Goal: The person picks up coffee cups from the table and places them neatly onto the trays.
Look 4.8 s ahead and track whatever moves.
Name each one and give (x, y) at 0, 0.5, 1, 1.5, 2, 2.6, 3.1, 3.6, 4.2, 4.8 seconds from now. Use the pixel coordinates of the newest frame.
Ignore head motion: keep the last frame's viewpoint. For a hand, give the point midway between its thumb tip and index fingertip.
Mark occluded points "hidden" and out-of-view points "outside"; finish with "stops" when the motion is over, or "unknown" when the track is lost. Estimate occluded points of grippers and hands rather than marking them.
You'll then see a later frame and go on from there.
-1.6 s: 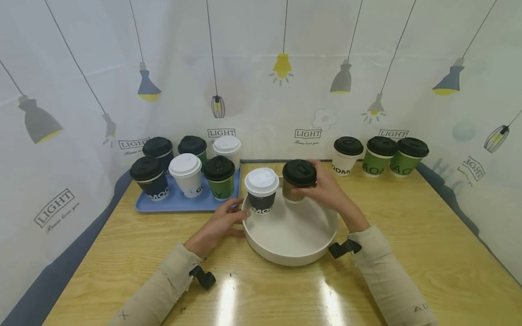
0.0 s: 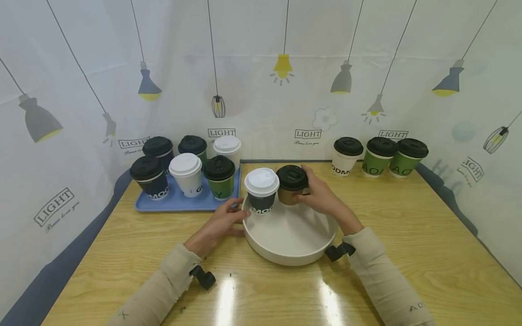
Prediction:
brown paper cup with black lid: (291, 185) (291, 185) (291, 185) (284, 184) (269, 184) (263, 189) stops
white paper cup with black lid: (346, 156) (346, 156) (346, 156) (346, 156) (346, 156) (346, 156) (346, 156) (342, 153) (340, 156) (329, 156)
black paper cup with white lid: (262, 190) (262, 190) (262, 190) (258, 197) (260, 213) (267, 222) stops
right hand: (297, 179) (317, 180) (328, 216) (327, 206) (316, 189) (313, 188) (338, 159) (342, 146) (337, 148) (329, 149)

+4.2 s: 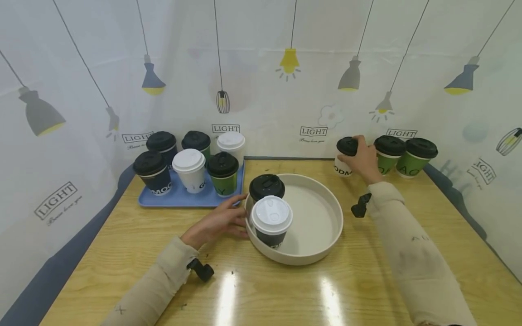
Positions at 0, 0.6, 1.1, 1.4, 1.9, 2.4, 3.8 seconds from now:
white paper cup with black lid: (347, 156) (336, 156) (312, 153) (302, 162) (297, 174) (294, 179) (292, 180)
right hand: (343, 146) (335, 147) (311, 147) (300, 156) (295, 168) (292, 173) (296, 176)

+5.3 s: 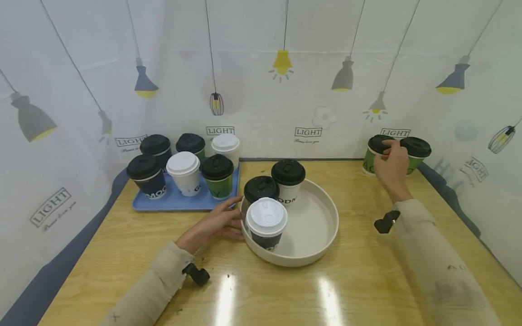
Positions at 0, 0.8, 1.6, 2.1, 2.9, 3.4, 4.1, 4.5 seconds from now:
green paper cup with black lid: (376, 154) (373, 155) (368, 159) (366, 161) (364, 165) (361, 169) (352, 170) (348, 167)
right hand: (376, 148) (372, 149) (366, 153) (364, 155) (363, 155) (360, 159) (351, 162) (346, 160)

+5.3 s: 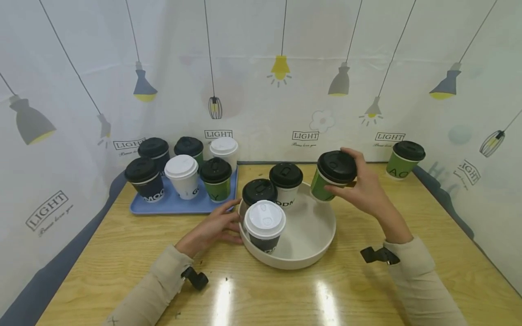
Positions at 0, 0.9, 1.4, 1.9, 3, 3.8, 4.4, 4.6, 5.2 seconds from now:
green paper cup with black lid: (332, 176) (318, 191) (315, 196) stops
right hand: (331, 168) (318, 183) (315, 189) (314, 189) (315, 189) (337, 187) (385, 162) (398, 157) (399, 156)

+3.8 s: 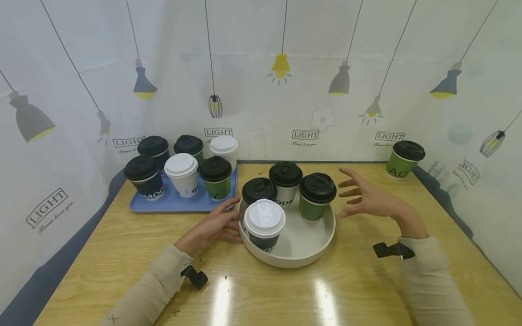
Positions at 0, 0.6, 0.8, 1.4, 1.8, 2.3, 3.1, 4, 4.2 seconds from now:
green paper cup with black lid: (404, 159) (404, 159) (403, 159) (399, 159) (396, 161) (397, 170) (391, 177) (380, 184) (374, 185)
right hand: (337, 187) (385, 162) (398, 156) (399, 156) (401, 160) (397, 163) (392, 166) (377, 173) (370, 175)

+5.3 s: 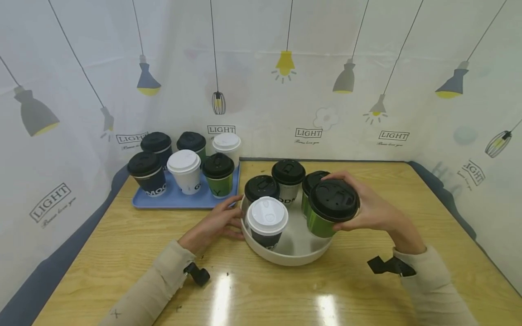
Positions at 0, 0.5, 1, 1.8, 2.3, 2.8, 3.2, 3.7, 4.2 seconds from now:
brown paper cup with black lid: (259, 190) (259, 190) (259, 190) (259, 190) (259, 190) (259, 190) (263, 182) (267, 163) (270, 156)
white paper cup with black lid: (288, 181) (288, 181) (288, 181) (288, 181) (288, 181) (288, 181) (290, 174) (293, 158) (296, 151)
green paper cup with black lid: (311, 187) (311, 187) (311, 187) (311, 187) (311, 187) (311, 187) (325, 182) (325, 165) (327, 157)
green paper cup with black lid: (330, 207) (316, 218) (311, 223) (308, 226) (308, 226) (308, 226) (310, 216) (310, 193) (310, 185)
round cream tray: (290, 221) (290, 221) (290, 221) (290, 221) (290, 221) (289, 221) (291, 213) (293, 194) (295, 186)
black paper cup with white lid: (268, 222) (268, 222) (268, 222) (268, 222) (268, 222) (268, 222) (270, 213) (275, 190) (276, 180)
left hand: (244, 201) (244, 202) (244, 202) (244, 202) (244, 203) (246, 209) (249, 204) (255, 188) (260, 184)
right hand: (326, 201) (311, 211) (306, 217) (322, 210) (333, 207) (328, 213) (328, 205) (332, 192) (332, 187)

